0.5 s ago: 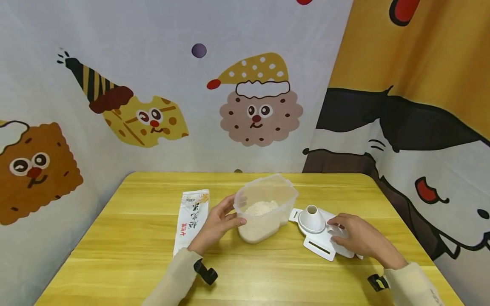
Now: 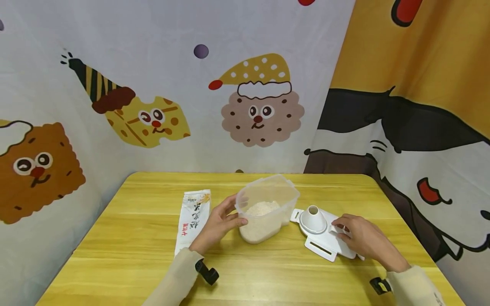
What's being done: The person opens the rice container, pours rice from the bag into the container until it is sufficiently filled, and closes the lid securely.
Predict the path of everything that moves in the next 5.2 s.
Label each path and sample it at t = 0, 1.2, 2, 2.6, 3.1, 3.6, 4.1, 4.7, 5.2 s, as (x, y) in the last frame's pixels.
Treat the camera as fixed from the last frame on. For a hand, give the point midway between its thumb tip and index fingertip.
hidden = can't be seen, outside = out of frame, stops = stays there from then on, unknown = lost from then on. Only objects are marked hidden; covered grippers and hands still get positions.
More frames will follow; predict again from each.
translucent plastic rice container: (265, 210) (265, 209) (265, 210) (265, 211) (263, 213) (262, 219) (261, 224) stops
white lid with spout and latches: (327, 233) (336, 209) (331, 187) (315, 183) (298, 181) (279, 185) (264, 191) (259, 197) (259, 196)
right hand: (338, 233) (352, 211) (346, 189) (332, 182) (317, 178) (297, 177) (282, 180) (275, 184) (274, 185)

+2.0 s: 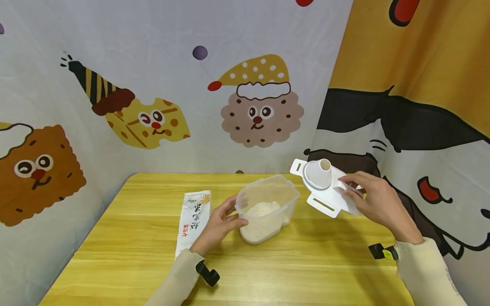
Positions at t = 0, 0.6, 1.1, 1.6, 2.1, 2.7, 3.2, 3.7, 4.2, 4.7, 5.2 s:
translucent plastic rice container: (265, 210) (265, 211) (263, 213) (262, 220) (261, 224) stops
white lid with spout and latches: (328, 187) (312, 182) (296, 181) (277, 186) (264, 192) (260, 198) stops
right hand: (345, 189) (331, 182) (316, 178) (296, 177) (282, 180) (274, 184) (274, 185) (273, 186) (273, 187) (275, 193) (275, 204)

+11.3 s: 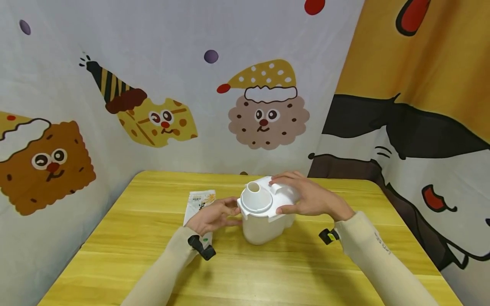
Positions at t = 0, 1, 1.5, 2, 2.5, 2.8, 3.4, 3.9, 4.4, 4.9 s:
left hand: (245, 207) (248, 198) (248, 192) (245, 189) (248, 197) (248, 197) (246, 187) (246, 194) (253, 204) (253, 199)
right hand: (274, 199) (278, 200) (276, 201) (281, 201) (289, 202) (289, 202) (285, 204) (286, 204) (290, 205) (282, 209)

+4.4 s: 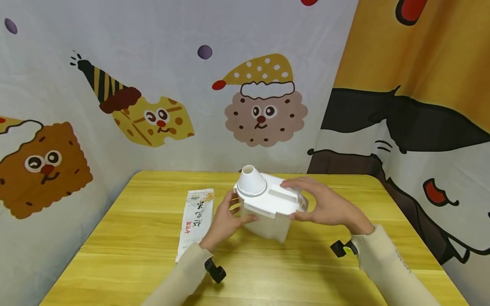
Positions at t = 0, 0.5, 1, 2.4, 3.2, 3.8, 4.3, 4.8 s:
right hand: (288, 203) (280, 207) (283, 207) (287, 206) (280, 204) (276, 206) stops

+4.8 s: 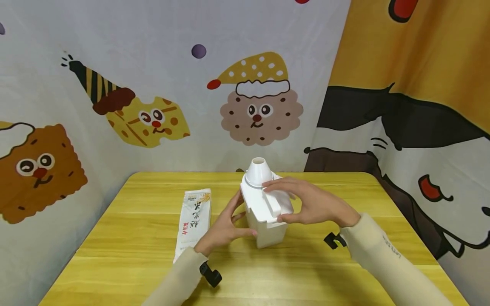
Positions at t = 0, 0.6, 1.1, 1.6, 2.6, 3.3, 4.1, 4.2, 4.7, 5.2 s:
right hand: (273, 207) (271, 209) (268, 210) (276, 214) (258, 212) (273, 202) (275, 193) (274, 193) (279, 189) (283, 190)

